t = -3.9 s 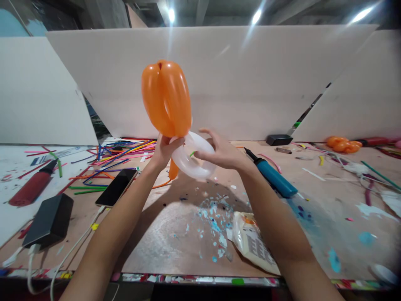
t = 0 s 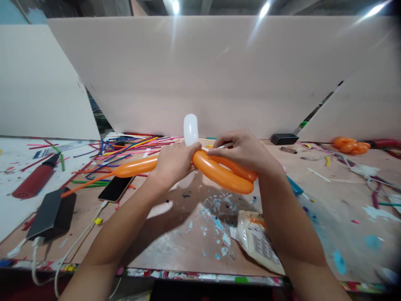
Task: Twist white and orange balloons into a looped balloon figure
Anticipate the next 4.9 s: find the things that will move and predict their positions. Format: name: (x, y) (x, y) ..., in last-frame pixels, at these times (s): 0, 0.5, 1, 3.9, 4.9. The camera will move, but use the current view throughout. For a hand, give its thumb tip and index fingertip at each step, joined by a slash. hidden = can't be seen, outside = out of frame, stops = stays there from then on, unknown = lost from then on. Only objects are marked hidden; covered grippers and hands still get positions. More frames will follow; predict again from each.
orange and white balloon figure: (200, 159) (190, 141) (193, 136) (188, 140) (197, 138)
left hand: (199, 162)/(197, 150) (190, 145)/(184, 140) (197, 141)/(188, 138) (190, 136)/(191, 143) (201, 142)/(200, 132)
right hand: (206, 151)/(212, 155) (221, 137)/(222, 144) (204, 129)/(205, 133) (213, 126)/(210, 140) (229, 118)/(206, 133)

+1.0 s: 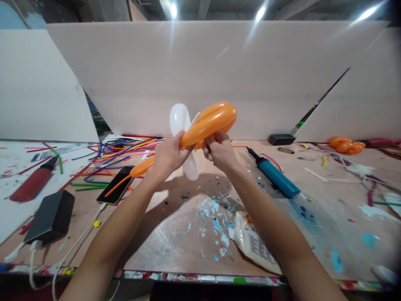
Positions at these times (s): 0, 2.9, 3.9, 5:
orange and white balloon figure: (190, 138) (186, 142) (194, 140) (190, 127)
left hand: (194, 143)/(186, 140) (187, 138)/(189, 145) (198, 144)/(197, 134) (192, 145)/(181, 124)
right hand: (201, 131)/(202, 136) (209, 128)/(207, 142) (225, 121)/(203, 135) (193, 139)/(199, 150)

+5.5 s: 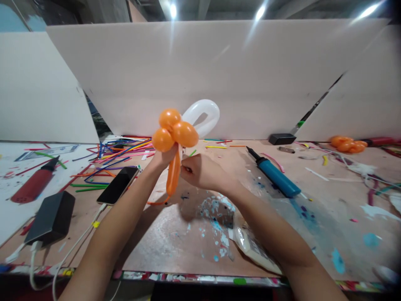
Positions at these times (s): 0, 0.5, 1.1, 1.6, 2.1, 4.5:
orange and white balloon figure: (179, 136) (182, 134) (170, 132) (183, 130) (193, 123) (184, 137)
right hand: (184, 168)/(191, 173) (181, 158)/(181, 163) (169, 174)/(176, 182) (195, 157)/(197, 129) (194, 158)/(195, 133) (187, 161)/(186, 157)

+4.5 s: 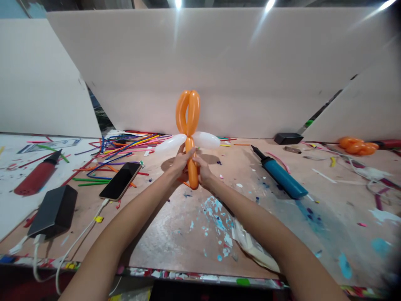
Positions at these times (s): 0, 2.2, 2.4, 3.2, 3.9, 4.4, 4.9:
orange and white balloon figure: (189, 134) (187, 131) (171, 128) (199, 125) (193, 124) (191, 126) (195, 126)
left hand: (197, 146)/(195, 146) (194, 150)/(195, 153) (182, 132)/(185, 136) (207, 147)/(198, 146) (196, 135)/(200, 137) (195, 133)/(198, 130) (197, 135)/(189, 127)

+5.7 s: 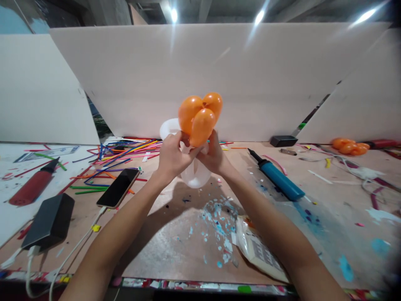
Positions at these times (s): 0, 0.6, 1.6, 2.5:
orange and white balloon figure: (195, 131) (206, 133) (194, 124) (196, 139)
left hand: (198, 147)/(187, 144) (173, 125)/(180, 132) unknown
right hand: (189, 150)/(201, 129) (209, 144)/(207, 136) (201, 132)/(192, 134) (208, 147)/(208, 154)

